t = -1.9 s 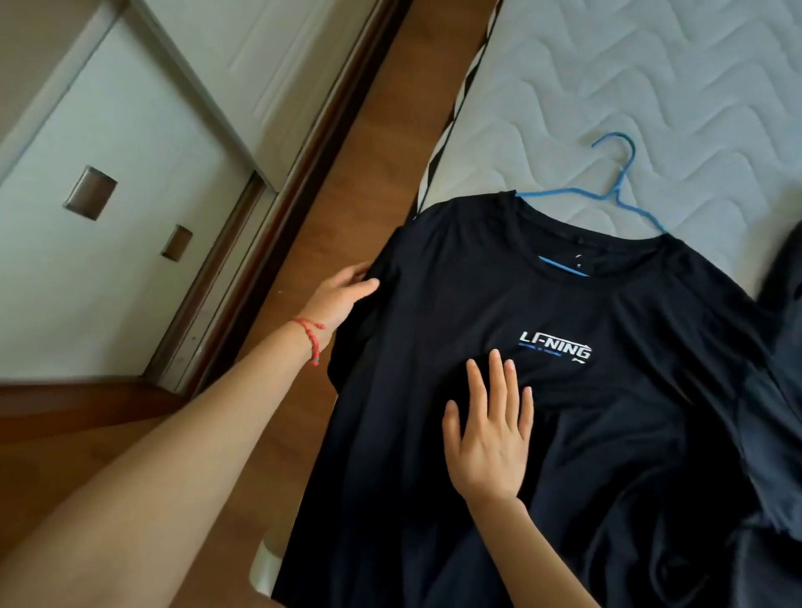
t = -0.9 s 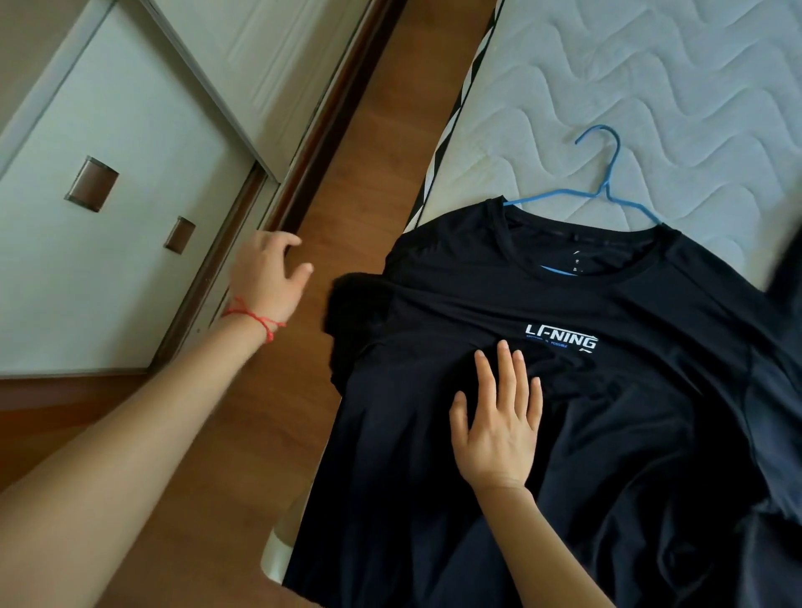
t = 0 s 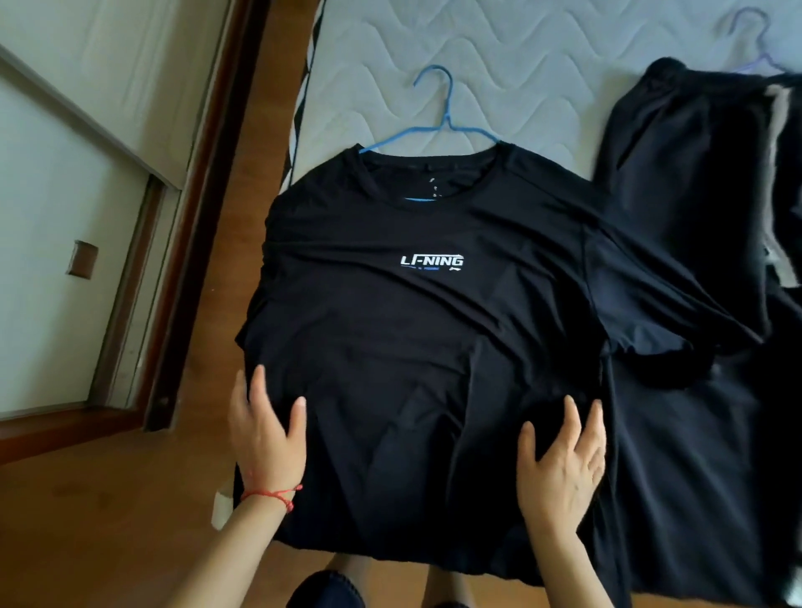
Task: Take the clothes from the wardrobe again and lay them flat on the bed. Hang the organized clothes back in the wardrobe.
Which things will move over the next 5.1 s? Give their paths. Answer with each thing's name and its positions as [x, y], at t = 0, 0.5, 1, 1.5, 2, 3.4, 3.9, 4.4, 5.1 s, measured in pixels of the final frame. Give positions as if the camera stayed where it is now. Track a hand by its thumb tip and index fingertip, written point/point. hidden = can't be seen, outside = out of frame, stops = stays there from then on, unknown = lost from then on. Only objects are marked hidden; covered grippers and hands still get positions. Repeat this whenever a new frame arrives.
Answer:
black Li-Ning T-shirt on blue hanger: [429, 345] [429, 353] [427, 376] [423, 356] [423, 356] [432, 394] outside hidden hidden
left hand: [300, 396]/[262, 368] [264, 456]/[250, 476] [245, 454]/[218, 431] [346, 396]/[313, 365] [395, 317]/[382, 278] [421, 297]/[410, 270] unknown
right hand: [526, 423]/[569, 400] [567, 465]/[574, 468] [584, 472]/[599, 448] [508, 414]/[526, 383] [469, 233]/[482, 209] [547, 214]/[542, 212] unknown

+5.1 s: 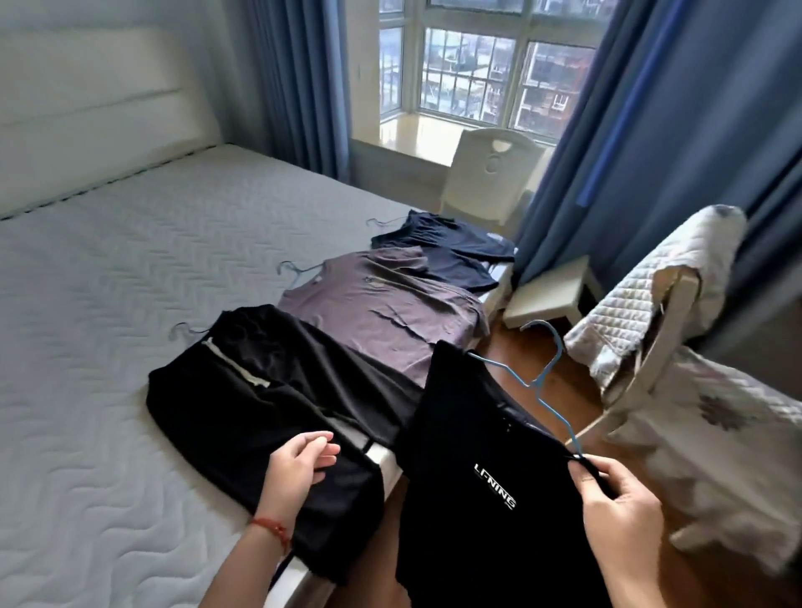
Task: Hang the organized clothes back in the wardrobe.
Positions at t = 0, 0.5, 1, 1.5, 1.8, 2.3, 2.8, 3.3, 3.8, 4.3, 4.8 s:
black Li-Ning T-shirt on blue hanger: [489, 527] [560, 408] [522, 299] [485, 240] [466, 231] [445, 246] [431, 261] [439, 271] [457, 254] [496, 240] [560, 214]
mauve cat-print T-shirt on blue hanger: [382, 313] [382, 313] [382, 313] [382, 313] [382, 313] [382, 313] [382, 313] [364, 283] [392, 260] [437, 206] [515, 143]
left hand: [322, 440]/[337, 436] [403, 360]/[413, 356] [378, 273]/[382, 269] [366, 239]/[368, 237] [360, 235]/[359, 238] [336, 251]/[336, 255] [314, 267]/[312, 274] [313, 253]/[321, 248] [339, 233]/[341, 230] [380, 182]/[387, 177] [415, 118]/[424, 112]
right hand: [566, 460]/[565, 461] [610, 343]/[612, 345] [546, 233]/[546, 232] [491, 190]/[490, 180] [465, 193]/[462, 180] [439, 210]/[434, 196] [417, 223]/[413, 216] [424, 228]/[423, 226] [456, 209]/[455, 206] [512, 191]/[512, 189] [589, 159]/[594, 138]

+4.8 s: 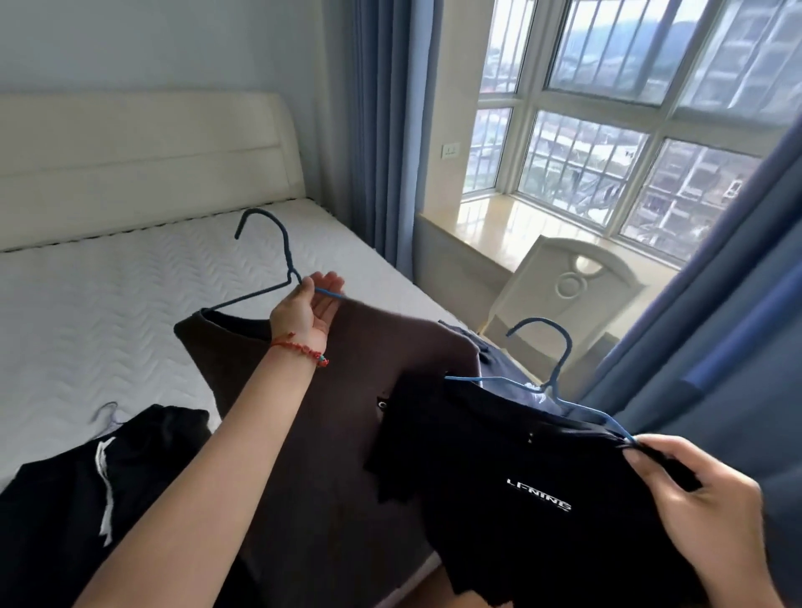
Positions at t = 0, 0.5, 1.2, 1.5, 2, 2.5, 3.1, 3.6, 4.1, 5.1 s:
black Li-Ning T-shirt on blue hanger: [533, 533] outside hidden hidden hidden hidden hidden hidden hidden hidden
mauve cat-print T-shirt on blue hanger: [332, 458] outside hidden hidden hidden hidden hidden hidden hidden hidden
left hand: [311, 277]/[322, 273] [58, 398]/[86, 398] unknown
right hand: [619, 451]/[621, 435] outside unknown

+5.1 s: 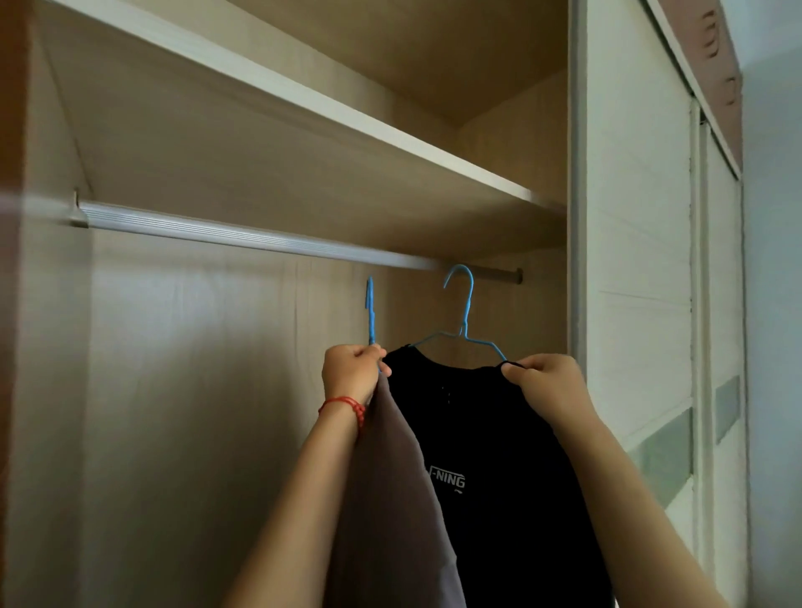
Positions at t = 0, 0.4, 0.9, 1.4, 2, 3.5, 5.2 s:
black Li-Ning T-shirt on blue hanger: [495, 520] [477, 429] [453, 369] [447, 395] [471, 391] [524, 428] hidden
mauve cat-print T-shirt on blue hanger: [388, 527] [418, 438] [431, 396] [417, 400] [434, 395] [450, 479] hidden
left hand: [375, 347]/[389, 356] [392, 303]/[405, 308] [391, 279]/[399, 281] [393, 294]/[399, 295] [414, 295]/[416, 300] [432, 410]/[430, 409] unknown
right hand: [504, 365]/[505, 383] [478, 313]/[473, 323] [452, 293]/[447, 297] [455, 303]/[453, 308] [474, 306]/[470, 310] [547, 388]/[540, 378] unknown

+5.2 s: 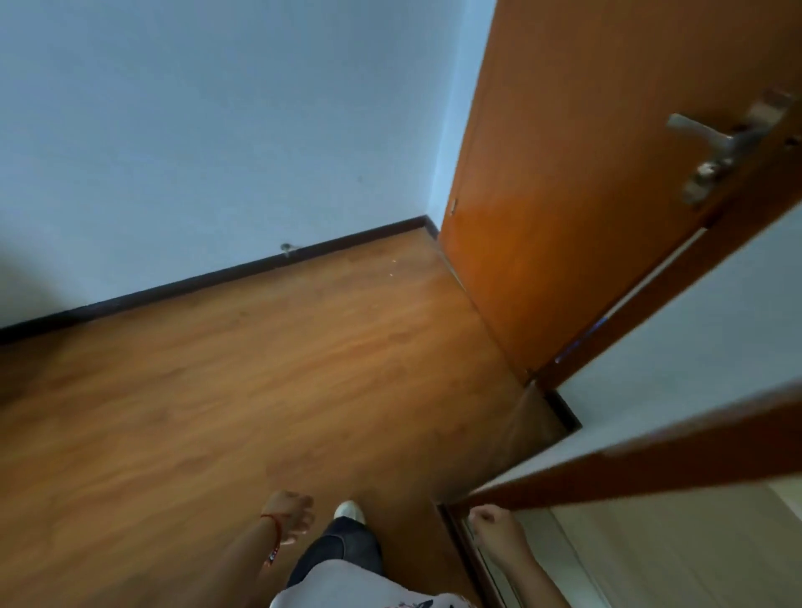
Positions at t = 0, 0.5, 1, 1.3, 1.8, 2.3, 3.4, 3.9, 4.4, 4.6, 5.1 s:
right hand: [471, 517]/[468, 531] [365, 377]/[366, 384] [222, 330]/[227, 335] [101, 370]/[105, 374] outside outside unknown

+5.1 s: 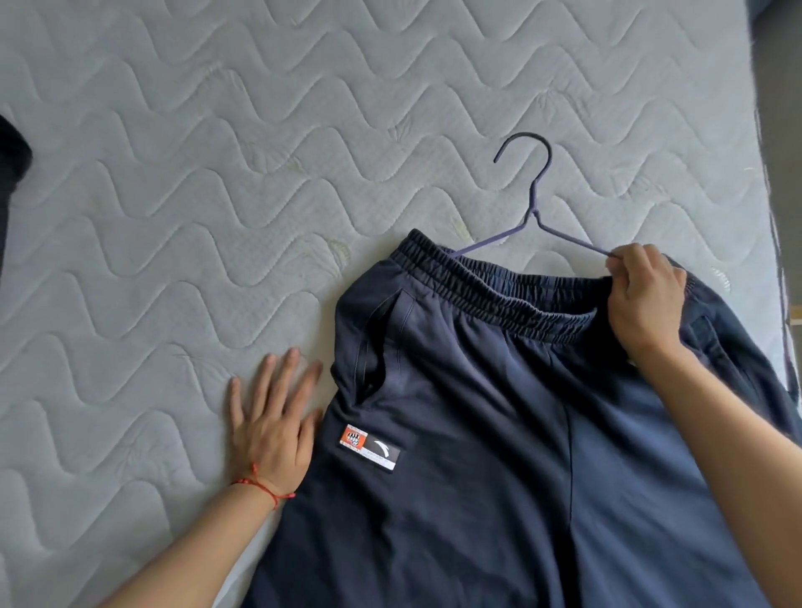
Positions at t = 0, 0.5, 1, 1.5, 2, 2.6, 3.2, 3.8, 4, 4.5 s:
black drawstring pants on purple hanger: [10, 163] [10, 163] [10, 163] [10, 163] outside outside hidden hidden hidden hidden
navy shorts on purple hanger: [551, 458] [395, 477] [198, 381] [221, 343] [228, 338] [236, 361] outside hidden hidden hidden
left hand: [310, 408]/[311, 360] [177, 407]/[196, 382] outside outside outside outside outside unknown
right hand: [617, 259]/[613, 262] [447, 200]/[448, 205] [206, 190]/[229, 195] [243, 212]/[274, 219] [247, 211]/[256, 210] [238, 208]/[268, 218] outside/[53, 106] unknown

